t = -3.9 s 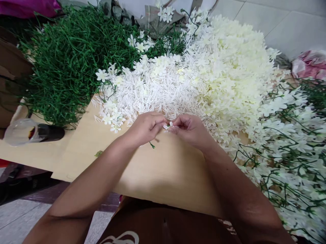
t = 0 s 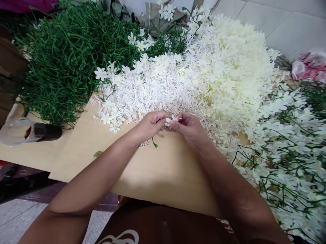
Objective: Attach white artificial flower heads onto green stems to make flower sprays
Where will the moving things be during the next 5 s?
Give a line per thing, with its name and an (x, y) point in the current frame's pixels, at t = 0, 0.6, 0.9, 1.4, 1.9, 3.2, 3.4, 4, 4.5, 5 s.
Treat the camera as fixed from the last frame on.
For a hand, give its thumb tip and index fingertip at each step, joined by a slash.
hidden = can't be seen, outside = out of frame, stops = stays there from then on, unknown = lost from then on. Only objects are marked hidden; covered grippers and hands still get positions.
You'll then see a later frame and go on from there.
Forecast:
white flower head: (171, 122) (176, 120) (176, 118) (176, 119) (172, 121) (169, 122) (170, 121) (172, 118) (173, 113) (177, 118)
left hand: (173, 120)/(166, 127) (178, 116)/(167, 129) (177, 117)/(166, 129) (178, 118)/(168, 129) (177, 118)/(166, 128) (177, 116)/(165, 125) (179, 116)/(167, 127) (180, 114)/(169, 125) (177, 113)/(165, 122) (172, 114)/(167, 116)
right hand: (169, 124)/(176, 124) (177, 116)/(177, 123) (177, 115)/(180, 122) (177, 117)/(179, 124) (173, 119)/(178, 122) (172, 119)/(174, 123) (174, 118)/(176, 121) (174, 115)/(177, 119) (178, 117)/(178, 112) (180, 115)/(183, 117)

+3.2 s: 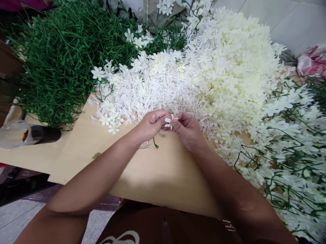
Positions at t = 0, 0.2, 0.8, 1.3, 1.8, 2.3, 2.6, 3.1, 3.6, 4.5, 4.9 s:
forked green stem: (154, 142) (156, 143) (159, 142) (155, 141) (152, 140) (171, 132) (154, 144) (164, 157) (164, 156) (160, 162) (160, 162)
white flower head: (169, 123) (170, 122) (172, 119) (173, 114) (177, 119) (148, 137) (131, 148) (189, 158) (190, 156) (186, 165) (186, 165)
left hand: (177, 117)/(165, 126) (179, 117)/(167, 128) (180, 114)/(169, 126) (177, 114)/(165, 123) (172, 115)/(167, 117) (165, 114)/(164, 108) (168, 128)/(168, 122) (177, 137)/(179, 135) (172, 135)/(179, 133) (173, 133)/(177, 134) (171, 131)/(173, 132)
right hand: (172, 120)/(174, 123) (174, 118)/(176, 121) (174, 116)/(177, 120) (179, 119)/(178, 113) (180, 116)/(183, 117) (192, 109)/(197, 109) (197, 129)/(199, 132) (207, 141)/(210, 140) (212, 151)/(210, 148) (180, 116)/(176, 111) (175, 112)/(175, 110)

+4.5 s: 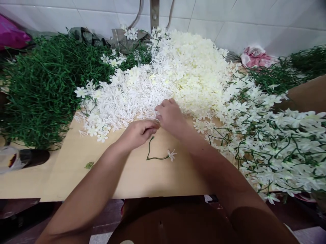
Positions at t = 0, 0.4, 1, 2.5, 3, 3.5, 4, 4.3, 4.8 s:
left hand: (156, 130)/(160, 131) (154, 128)/(157, 130) (146, 119)/(148, 119) (154, 105)/(152, 104) (158, 104)/(153, 103) (158, 104)/(153, 103) (159, 104)/(153, 105) (159, 104)/(152, 104) (158, 113)/(150, 115)
right hand: (159, 114)/(156, 112) (155, 113)/(155, 112) (156, 114)/(154, 114) (163, 101)/(165, 100) (159, 102)/(161, 103) (162, 102)/(162, 104) (162, 104)/(161, 106) (160, 105)/(159, 107) (154, 105)/(160, 105)

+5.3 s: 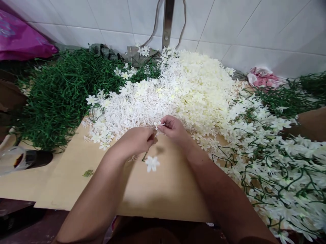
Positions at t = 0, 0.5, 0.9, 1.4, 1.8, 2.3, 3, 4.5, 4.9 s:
forked green stem: (146, 155) (149, 133) (148, 133) (147, 135) (146, 135) (147, 135) (146, 138) (150, 136) (148, 143)
white flower head: (152, 163) (143, 148) (142, 147) (144, 148) (144, 147) (143, 146) (148, 148) (147, 149) (153, 151)
white flower head: (157, 125) (161, 120) (161, 122) (160, 124) (158, 125) (161, 123) (160, 125) (163, 122) (164, 122)
left hand: (152, 141)/(151, 144) (160, 124)/(155, 122) (164, 123)/(156, 124) (158, 126)/(155, 127) (157, 127)/(154, 128) (161, 124)/(156, 126) (159, 123)/(155, 130) (162, 116)/(158, 127) (162, 118)/(160, 126)
right hand: (154, 129)/(161, 127) (162, 122)/(166, 121) (161, 124)/(166, 123) (158, 126)/(164, 126) (156, 127)/(162, 127) (160, 124)/(164, 124) (157, 127)/(162, 127) (163, 121)/(165, 119) (163, 122)/(166, 119)

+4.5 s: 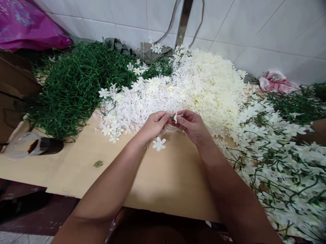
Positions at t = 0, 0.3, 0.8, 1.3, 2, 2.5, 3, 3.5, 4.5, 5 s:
forked green stem: (162, 131) (160, 138) (171, 120) hidden hidden hidden hidden hidden hidden hidden
white flower head: (159, 144) (164, 146) (164, 138) hidden hidden hidden hidden hidden hidden hidden
thin white plastic stamen: hidden hidden hidden hidden hidden (172, 106) (165, 107) (162, 106) (159, 109) (163, 108)
left hand: (174, 112)/(169, 123) (173, 115)/(171, 123) (175, 112)/(172, 119) (167, 107)/(167, 114) (156, 104)/(159, 110) (169, 107)/(166, 106) (167, 107)/(159, 108) (168, 108)/(161, 106) (153, 101)/(145, 107) (167, 103)/(157, 107)
right hand: (176, 117)/(177, 115) (176, 118)/(178, 115) (189, 108)/(194, 111) unknown

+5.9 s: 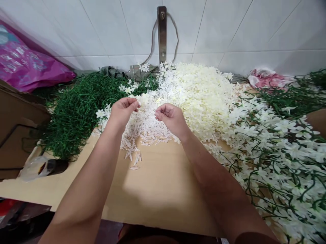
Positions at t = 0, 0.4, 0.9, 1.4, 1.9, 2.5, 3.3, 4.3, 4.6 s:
thin white plastic stamen: (155, 113) (146, 123) (144, 125) (145, 126) (142, 129) (145, 126) stops
white flower head: (140, 104) (143, 124) (141, 126) (142, 127) (139, 129) (142, 127) stops
left hand: (139, 103)/(136, 104) (145, 125)/(142, 125) (143, 126)/(141, 128) (144, 127)/(140, 127) (142, 129)/(139, 128) (143, 126)/(140, 126) (142, 125)/(141, 124) (146, 129)/(142, 129) (145, 129)/(140, 128)
right hand: (154, 114)/(156, 113) (146, 122)/(147, 124) (145, 126)/(145, 128) (144, 126)/(144, 128) (144, 128)/(144, 131) (143, 126)/(145, 125) (145, 126)/(145, 127) stops

